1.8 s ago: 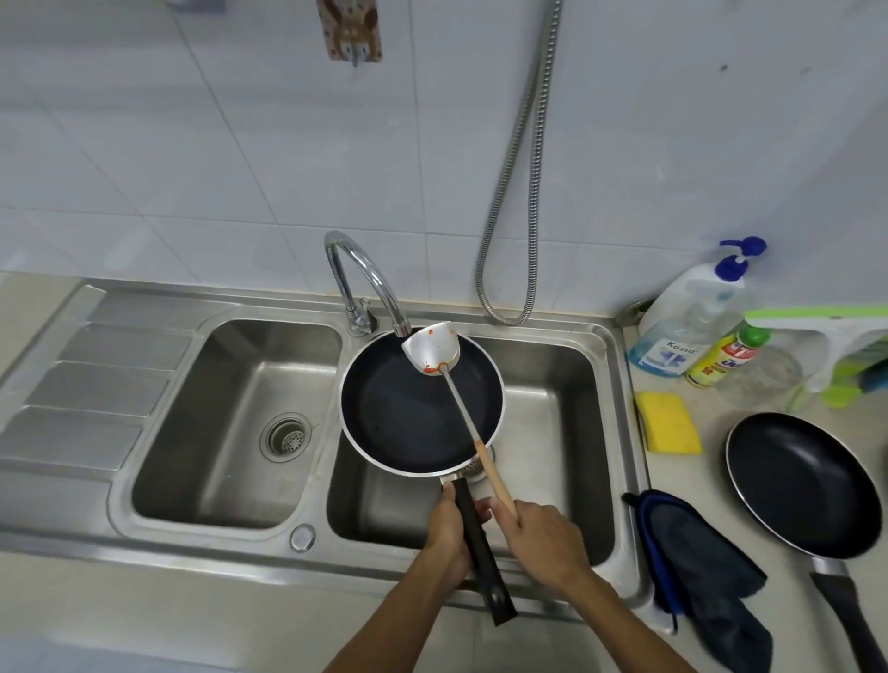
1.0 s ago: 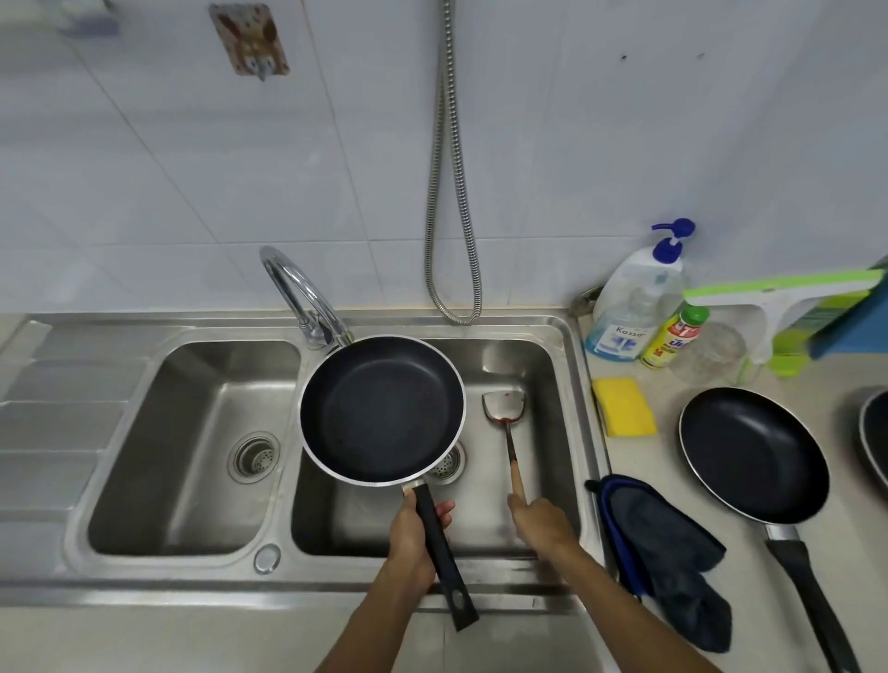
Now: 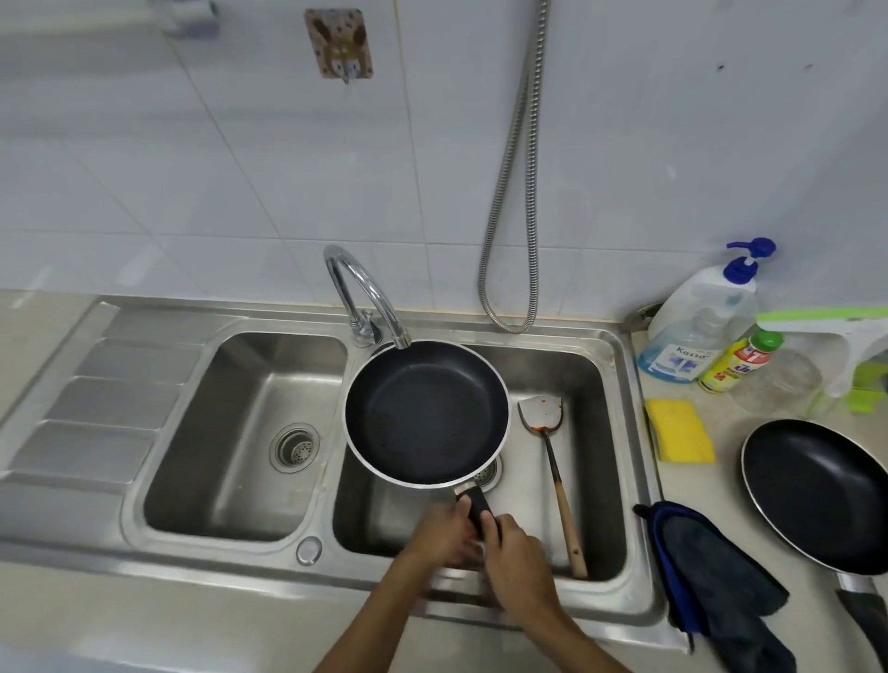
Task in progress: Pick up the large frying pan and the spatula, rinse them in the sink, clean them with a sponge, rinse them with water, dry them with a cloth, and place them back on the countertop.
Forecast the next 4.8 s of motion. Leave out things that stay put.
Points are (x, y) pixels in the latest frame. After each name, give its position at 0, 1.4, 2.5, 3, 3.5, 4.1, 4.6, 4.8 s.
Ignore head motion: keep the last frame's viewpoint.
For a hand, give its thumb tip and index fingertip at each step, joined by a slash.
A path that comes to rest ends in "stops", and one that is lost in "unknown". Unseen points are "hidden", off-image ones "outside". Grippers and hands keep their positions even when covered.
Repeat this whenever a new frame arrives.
large black frying pan with purple exterior: (426, 413) (431, 415) (437, 420) (436, 431) (449, 440) (455, 429) (437, 435) (420, 428)
yellow sponge: (680, 430) (680, 430) (680, 430) (680, 430) (672, 417) (473, 409) (438, 389) (437, 449)
left hand: (466, 498)/(480, 529) (357, 379)/(347, 349) (404, 449)/(403, 471) (518, 523)/(526, 555) (503, 525)/(501, 571) (471, 545)/(456, 578) (446, 552)/(427, 585) (428, 541)/(410, 578)
right hand: (487, 514)/(486, 532) (489, 516)/(490, 532) (500, 530)/(502, 541) (516, 561)/(495, 552) (658, 441)/(684, 428) (493, 436)/(476, 405) (459, 413)/(442, 379) (448, 471)/(437, 435)

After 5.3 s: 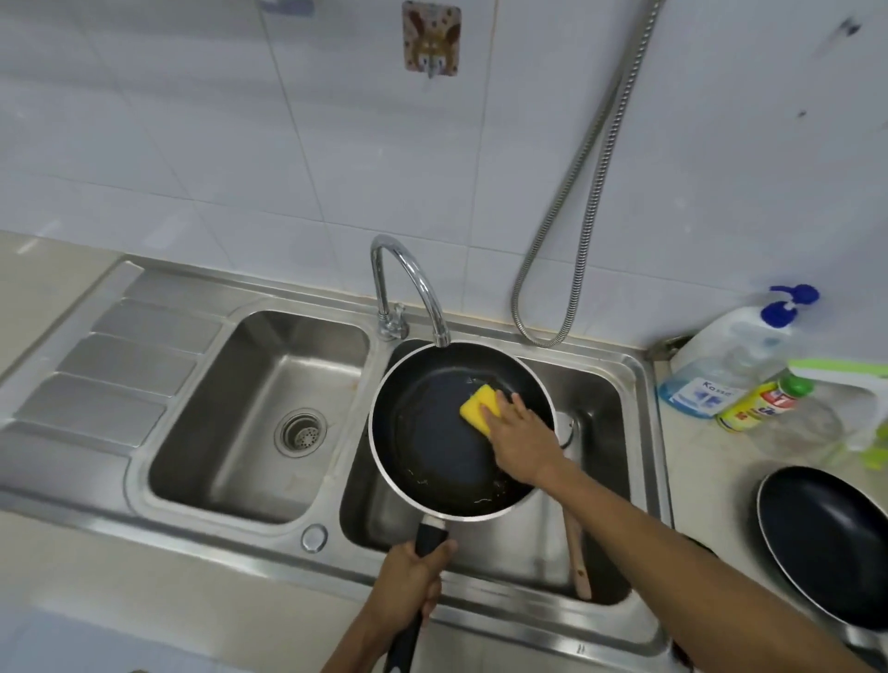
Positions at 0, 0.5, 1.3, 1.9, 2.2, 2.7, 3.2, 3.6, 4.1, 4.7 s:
large black frying pan with purple exterior: (462, 432) (470, 428) (453, 432) (439, 424) (433, 429) (428, 425) (448, 430) (458, 434) (474, 418) (494, 416)
yellow sponge: (481, 409) (457, 378) (486, 417) (506, 455) (502, 472) (492, 461) (653, 437) (685, 440) (703, 457) (703, 457)
left hand: (454, 549)/(433, 577) (456, 543)/(433, 570) (443, 548)/(421, 574) (412, 538)/(405, 548) (395, 540)/(378, 543) (399, 543)/(388, 547) (450, 555)/(432, 578) (463, 562)/(448, 587) (519, 534)/(517, 560) (473, 521)/(462, 560)
right hand: (499, 441)/(485, 401) (477, 407)/(459, 371) (495, 448)/(493, 420) (498, 445)/(505, 465) (494, 469)/(505, 483) (481, 459)/(483, 463) (645, 447)/(661, 437) (678, 455)/(702, 439) (519, 526)/(520, 525) (529, 538)/(532, 515)

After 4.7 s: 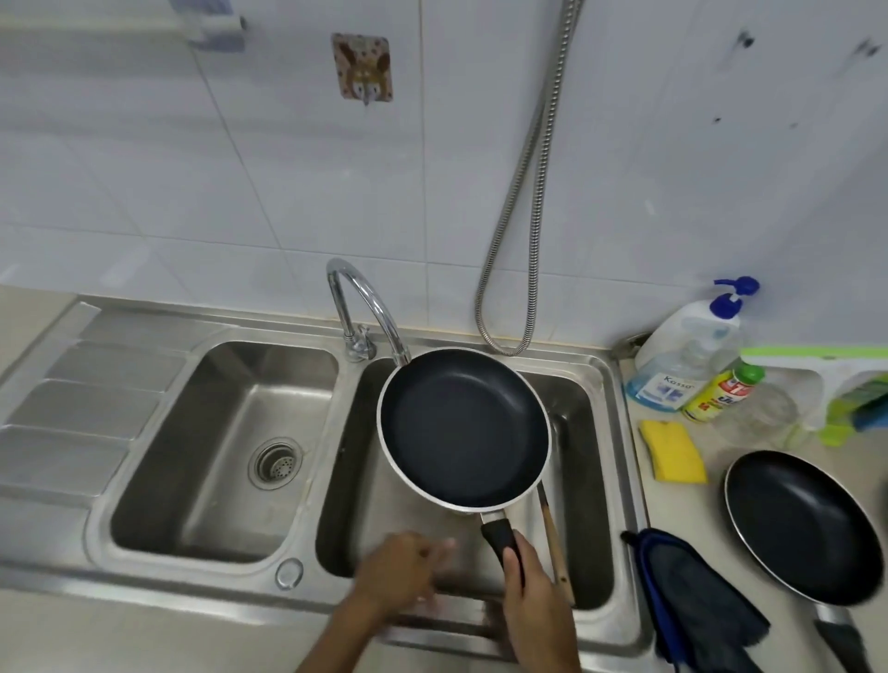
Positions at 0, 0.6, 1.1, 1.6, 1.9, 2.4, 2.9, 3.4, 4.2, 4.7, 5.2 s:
large black frying pan with purple exterior: (463, 429) (448, 435) (442, 439) (439, 431) (436, 430) (443, 429) (464, 425) (460, 430) (451, 457) (441, 459) (470, 460)
dark gray and blue cloth: (694, 599) (694, 599) (694, 599) (694, 599) (694, 599) (694, 599) (694, 599) (694, 599) (694, 599) (694, 599) (673, 577)
left hand: (449, 538)/(440, 580) (378, 357)/(373, 331) (362, 401)/(361, 384) (356, 405)/(367, 378) (350, 398)/(357, 377) (350, 380)/(340, 367) (370, 340)/(365, 330) (401, 446)/(406, 441) (514, 530)/(529, 560) (501, 558)/(500, 575) (484, 568)/(473, 597)
right hand: (505, 550)/(508, 526) (514, 541)/(517, 512) (505, 540)/(509, 517) (501, 539)/(505, 514) (503, 534)/(507, 509) (505, 537)/(518, 510) (534, 529)/(548, 504) (568, 560)/(568, 521) (530, 576)/(522, 563) (609, 577)/(605, 554) (689, 626)/(687, 580)

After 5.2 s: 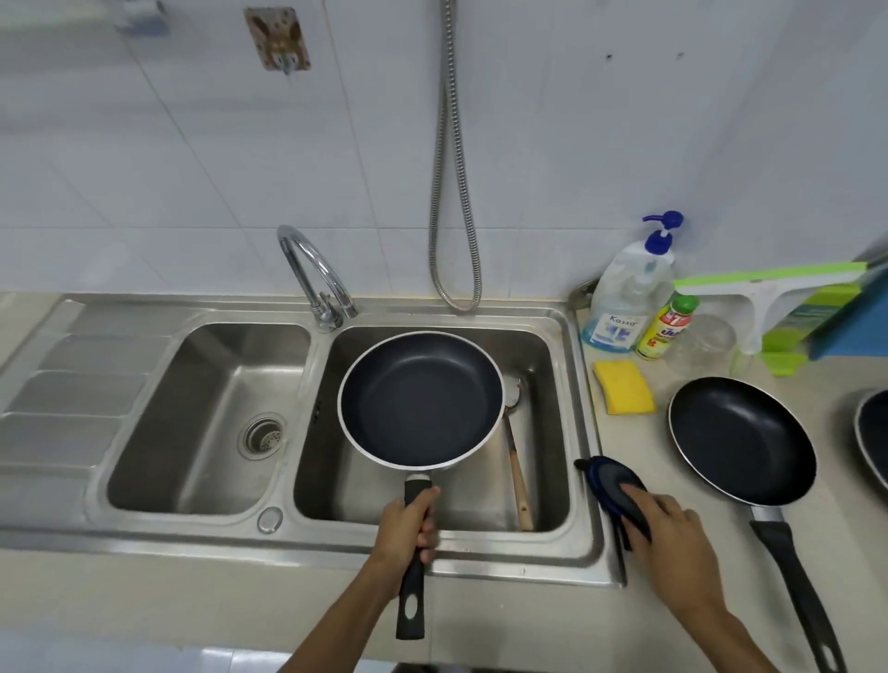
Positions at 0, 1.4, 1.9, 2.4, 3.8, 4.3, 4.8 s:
large black frying pan with purple exterior: (422, 401) (376, 419) (390, 388) (343, 374) (402, 372) (436, 373) (423, 386)
dark gray and blue cloth: (617, 493) (434, 396) (330, 402) (486, 420) (485, 364) (476, 278) (422, 398)
left hand: (439, 495)/(427, 518) (335, 541)/(316, 546) (361, 513)/(337, 519) (344, 478)/(329, 491) (379, 543)/(362, 530) (384, 527)/(378, 532) (377, 501)/(352, 500)
right hand: (632, 533)/(630, 494) (428, 419)/(415, 385) (323, 421)/(322, 385) (490, 395)/(504, 368) (485, 344)/(493, 324) (483, 265)/(482, 239) (427, 415)/(414, 392)

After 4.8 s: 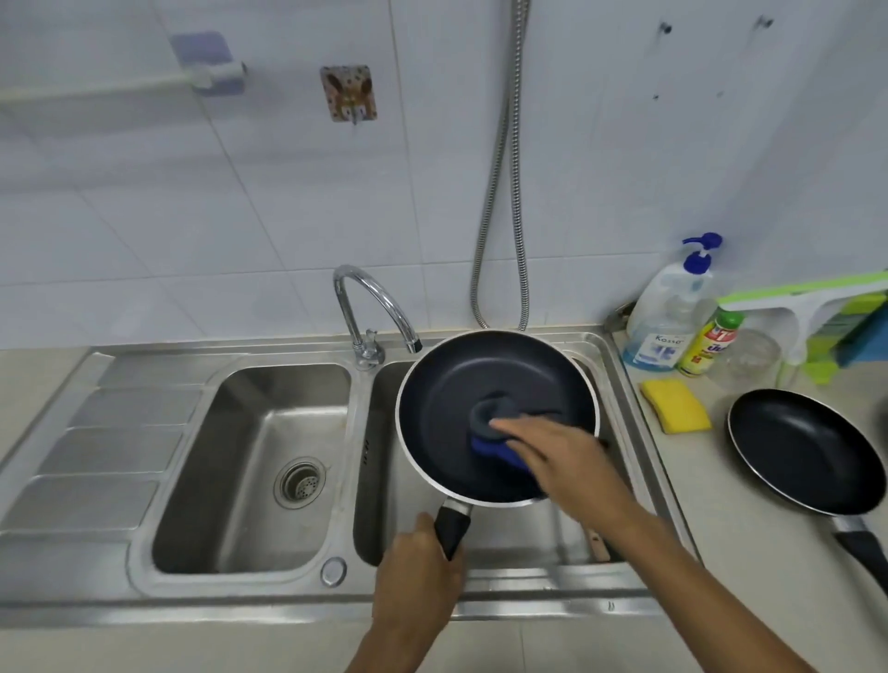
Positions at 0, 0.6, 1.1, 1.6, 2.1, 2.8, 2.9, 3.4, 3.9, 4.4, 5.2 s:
large black frying pan with purple exterior: (497, 416) (469, 439) (481, 430) (567, 463) (710, 530) outside outside outside outside outside outside
dark gray and blue cloth: (502, 429) (506, 420) (509, 492) (719, 531) (749, 565) stops
left hand: (462, 541)/(437, 542) (443, 560)/(413, 554) (460, 559)/(428, 562) (538, 583)/(508, 608) (635, 617)/(648, 670) outside outside outside outside outside outside
right hand: (513, 445)/(497, 423) (508, 428)/(501, 409) (508, 453)/(497, 431) (722, 567)/(721, 520) (715, 650)/(701, 586) outside outside outside outside outside outside

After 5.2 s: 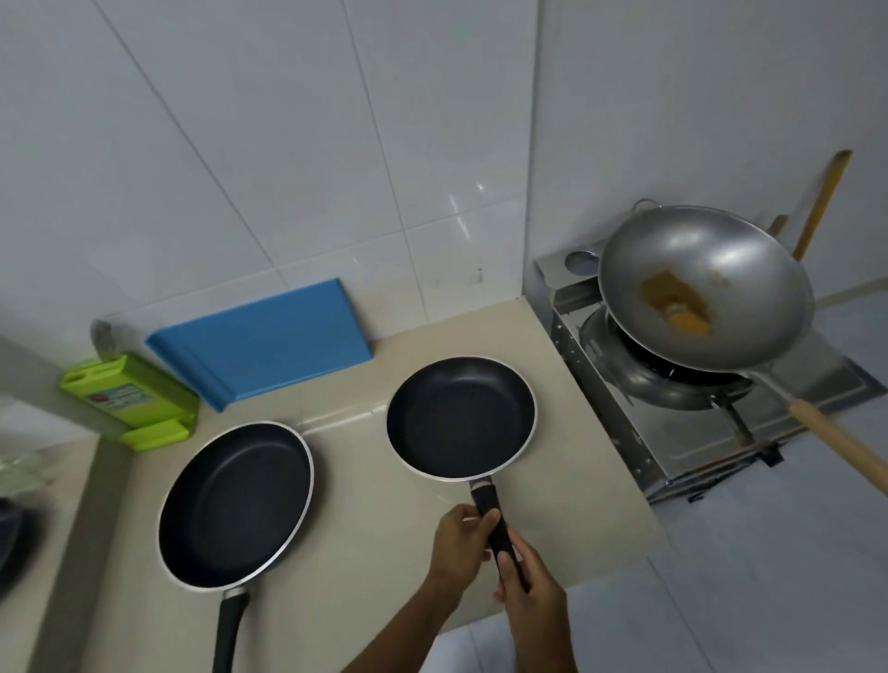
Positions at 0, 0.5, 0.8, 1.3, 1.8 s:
large black frying pan with purple exterior: (461, 419) (456, 409) (455, 410) (437, 421) (349, 507)
left hand: (495, 511)/(490, 523) (490, 517)/(484, 518) (503, 534)/(486, 525) (466, 537)/(446, 524) outside/(106, 672)
right hand: (501, 555)/(503, 528) (495, 556)/(499, 530) (497, 565)/(498, 536) (483, 542)/(487, 513) (158, 672)/(190, 618)

